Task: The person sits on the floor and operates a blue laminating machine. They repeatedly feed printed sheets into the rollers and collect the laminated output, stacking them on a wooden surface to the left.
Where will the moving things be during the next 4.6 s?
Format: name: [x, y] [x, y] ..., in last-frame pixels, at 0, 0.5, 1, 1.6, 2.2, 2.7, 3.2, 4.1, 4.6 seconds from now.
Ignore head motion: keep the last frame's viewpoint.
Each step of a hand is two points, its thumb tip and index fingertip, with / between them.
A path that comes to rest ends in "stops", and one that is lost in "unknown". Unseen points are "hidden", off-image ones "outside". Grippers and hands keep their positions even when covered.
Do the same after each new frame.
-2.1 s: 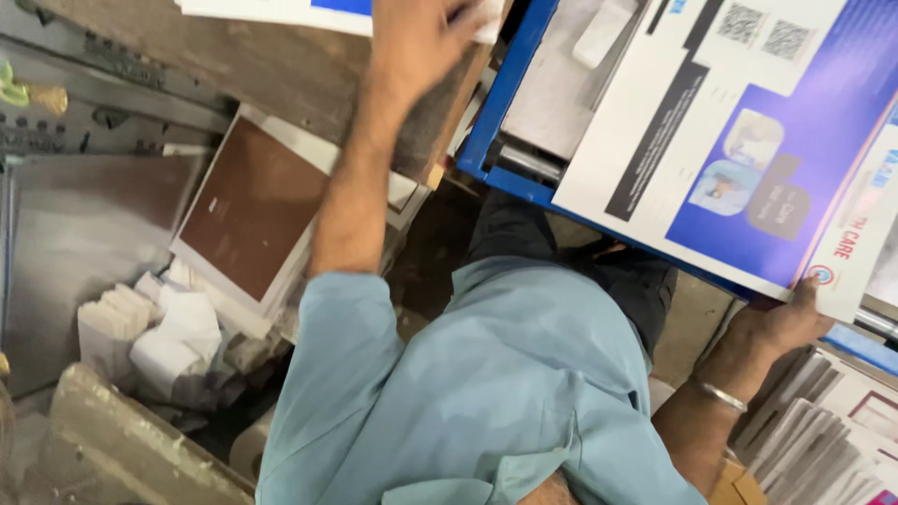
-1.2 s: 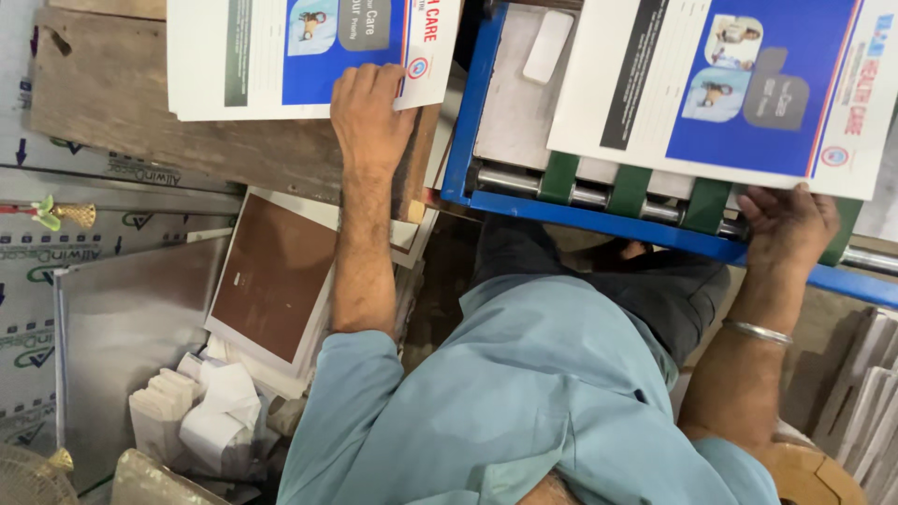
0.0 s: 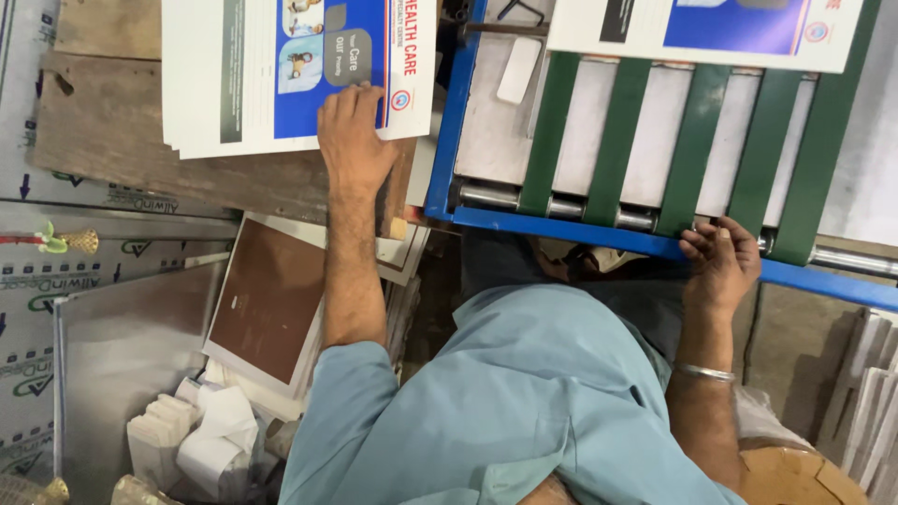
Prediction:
printed health care sheet: [297, 59] [297, 59] [456, 110] [679, 103] [672, 76] [665, 57] [665, 57] hidden hidden
printed health care sheet: hidden hidden [289, 93] [289, 93] [289, 93] [289, 93] [275, 141] [638, 135] [633, 136]
left hand: [399, 124]/[381, 94] [397, 127]/[380, 84] [543, 212]/[546, 151] [382, 120]/[371, 89] [392, 118]/[367, 88] [385, 127]/[367, 86] [390, 102]/[382, 84] unknown
right hand: [726, 229]/[723, 222] [697, 216]/[692, 209] [573, 172]/[565, 152] [793, 237]/[809, 218] [741, 176]/[731, 167] [717, 225]/[709, 216] [657, 185]/[646, 175] [800, 226]/[806, 212] [738, 248]/[761, 227]

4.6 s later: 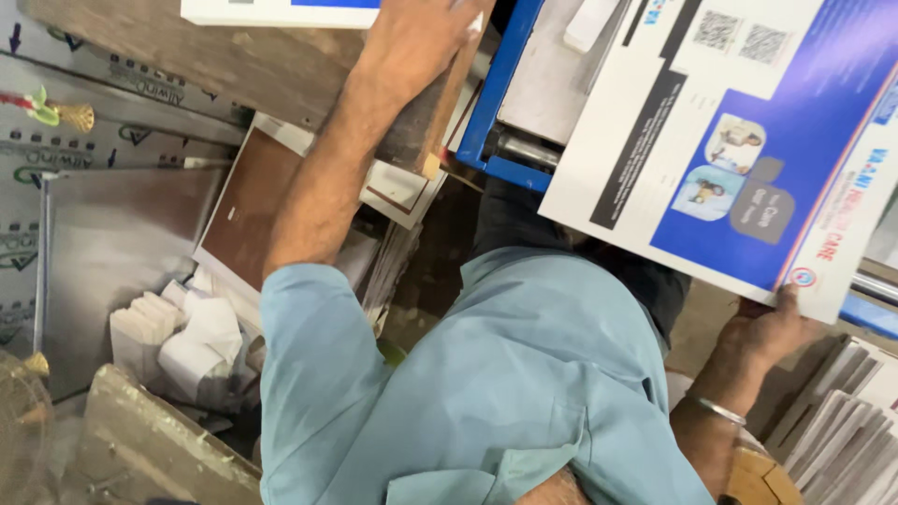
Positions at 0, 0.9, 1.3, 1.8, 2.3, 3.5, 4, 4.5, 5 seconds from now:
printed health care sheet: [751, 126] [890, 37] [890, 37] [890, 37] [890, 37] hidden hidden hidden hidden
printed health care sheet: [295, 11] [295, 11] [295, 11] [295, 11] [560, 29] [798, 112] [829, 84] [811, 35] [811, 35]
printed health care sheet: hidden hidden hidden hidden outside outside outside outside [353, 15]
right hand: [790, 281]/[822, 265] [819, 259]/[815, 246] [808, 270]/[811, 259] [805, 244]/[806, 234] [676, 134]/[674, 103] [799, 290]/[820, 274] [837, 235]/[846, 220] [823, 246]/[807, 234] [773, 185]/[752, 168]

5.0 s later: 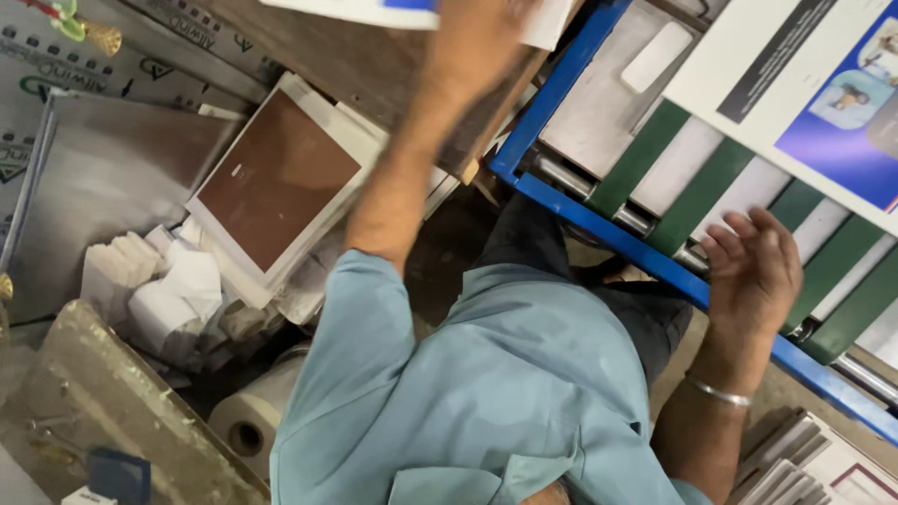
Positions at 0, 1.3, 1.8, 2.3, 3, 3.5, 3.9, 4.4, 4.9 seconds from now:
printed health care sheet: [400, 11] [832, 152] [828, 170] outside outside outside outside hidden hidden
printed health care sheet: hidden outside outside outside outside [612, 52] [805, 128] [842, 166] [781, 171]
left hand: outside [519, 65]/[512, 19] [503, 40]/outside [512, 42]/outside outside [631, 221]/[665, 161] [524, 73]/[521, 18] [508, 77]/[516, 39] [509, 22]/outside
right hand: [773, 234]/[754, 216] [866, 293]/[890, 282] [773, 336]/[802, 325] [809, 296]/[831, 289] [767, 263]/[755, 248] [704, 195]/[708, 170] [888, 288]/outside [882, 313]/outside [795, 334]/[812, 327]

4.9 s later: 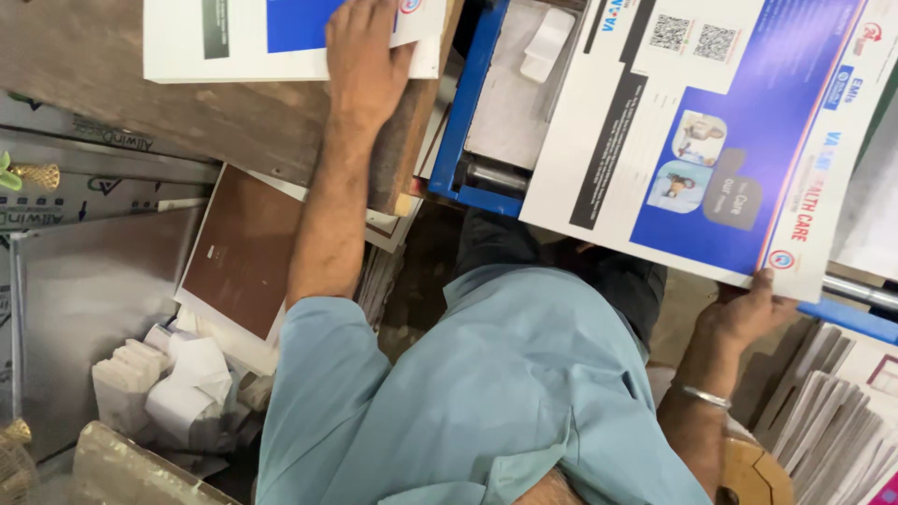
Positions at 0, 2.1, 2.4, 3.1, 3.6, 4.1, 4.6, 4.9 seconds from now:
printed health care sheet: [716, 112] outside outside outside outside hidden hidden hidden
printed health care sheet: [288, 34] [288, 34] [288, 34] [288, 34] outside outside outside outside
left hand: [405, 44]/outside outside outside [435, 4]/outside [422, 25]/outside [510, 73]/outside [442, 15]/outside [440, 11]/outside

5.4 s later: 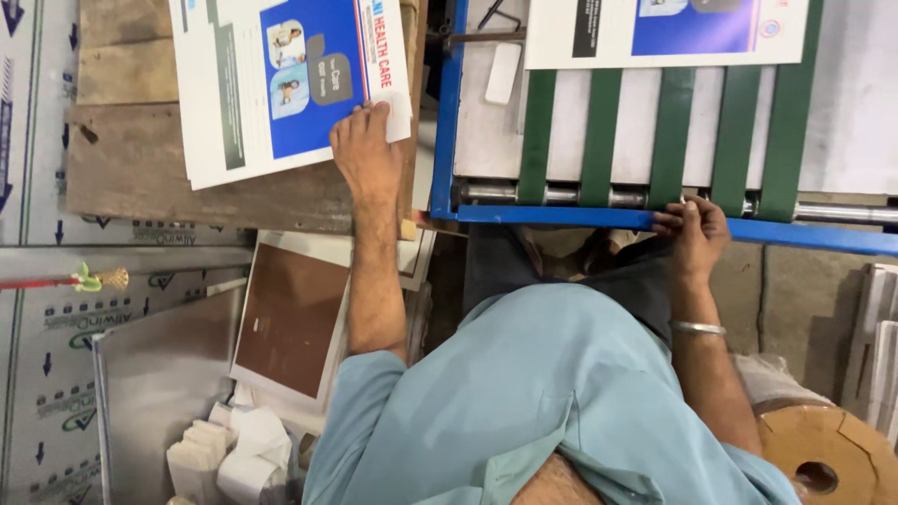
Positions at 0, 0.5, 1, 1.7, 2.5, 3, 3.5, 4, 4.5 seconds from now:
printed health care sheet: [292, 70] [287, 57] [259, 87] [569, 94] [626, 28] outside stops
printed health care sheet: hidden hidden hidden [275, 119] [275, 119] [275, 119] [254, 7] [316, 31] [342, 37]
left hand: [389, 135]/[383, 106] [391, 139]/[382, 109] [339, 123]/[330, 95] [421, 136]/[381, 99] [402, 130]/[395, 108] [390, 133]/[360, 103] [307, 47]/[298, 29] [409, 34]/[404, 38] [443, 55]/[430, 43]
right hand: [695, 203]/[690, 199] [693, 203]/[684, 203] [638, 180]/[626, 177] [748, 128]/[754, 103] [759, 100]/[769, 81] [729, 92]/[716, 89] [562, 162]/[530, 163] [441, 183]/[424, 181] [458, 183]/[423, 192]

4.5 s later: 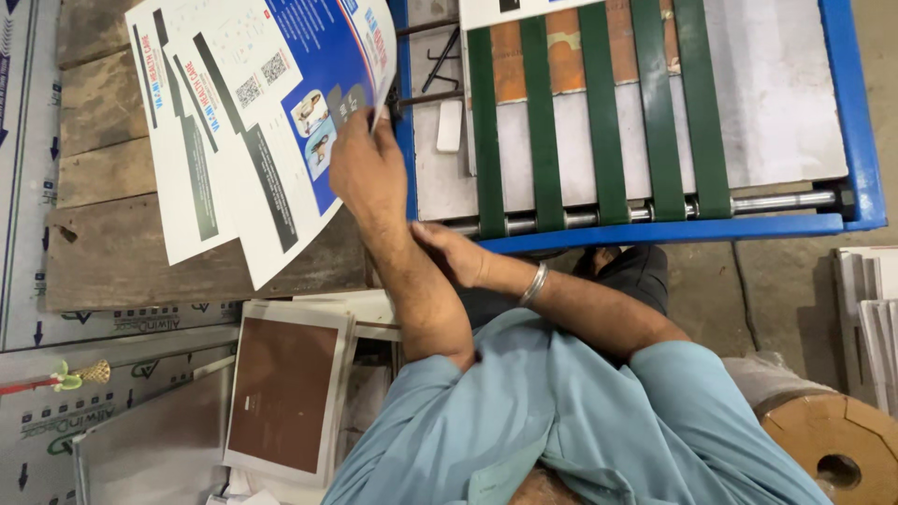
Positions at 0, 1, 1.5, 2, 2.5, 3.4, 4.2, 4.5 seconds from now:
printed health care sheet: [288, 112] [594, 75] [591, 50] [584, 37] [584, 37] hidden hidden hidden
printed health care sheet: [182, 161] [182, 161] [182, 161] [182, 161] [182, 161] [349, 120] [618, 68] [577, 104]
left hand: [380, 115]/[368, 107] [403, 191]/[362, 154] [359, 185]/[342, 161] [365, 186]/[345, 161] [353, 193]/[337, 168] [432, 198]/[429, 165] [352, 183]/[341, 161] [356, 189]/[330, 166]
right hand: [417, 222]/[388, 236] [696, 130]/[714, 108] [688, 84]/[699, 71] [667, 128]/[661, 127] [645, 171]/[638, 169] [523, 180]/[508, 167] [723, 105]/[730, 87] [689, 176]/[696, 153]

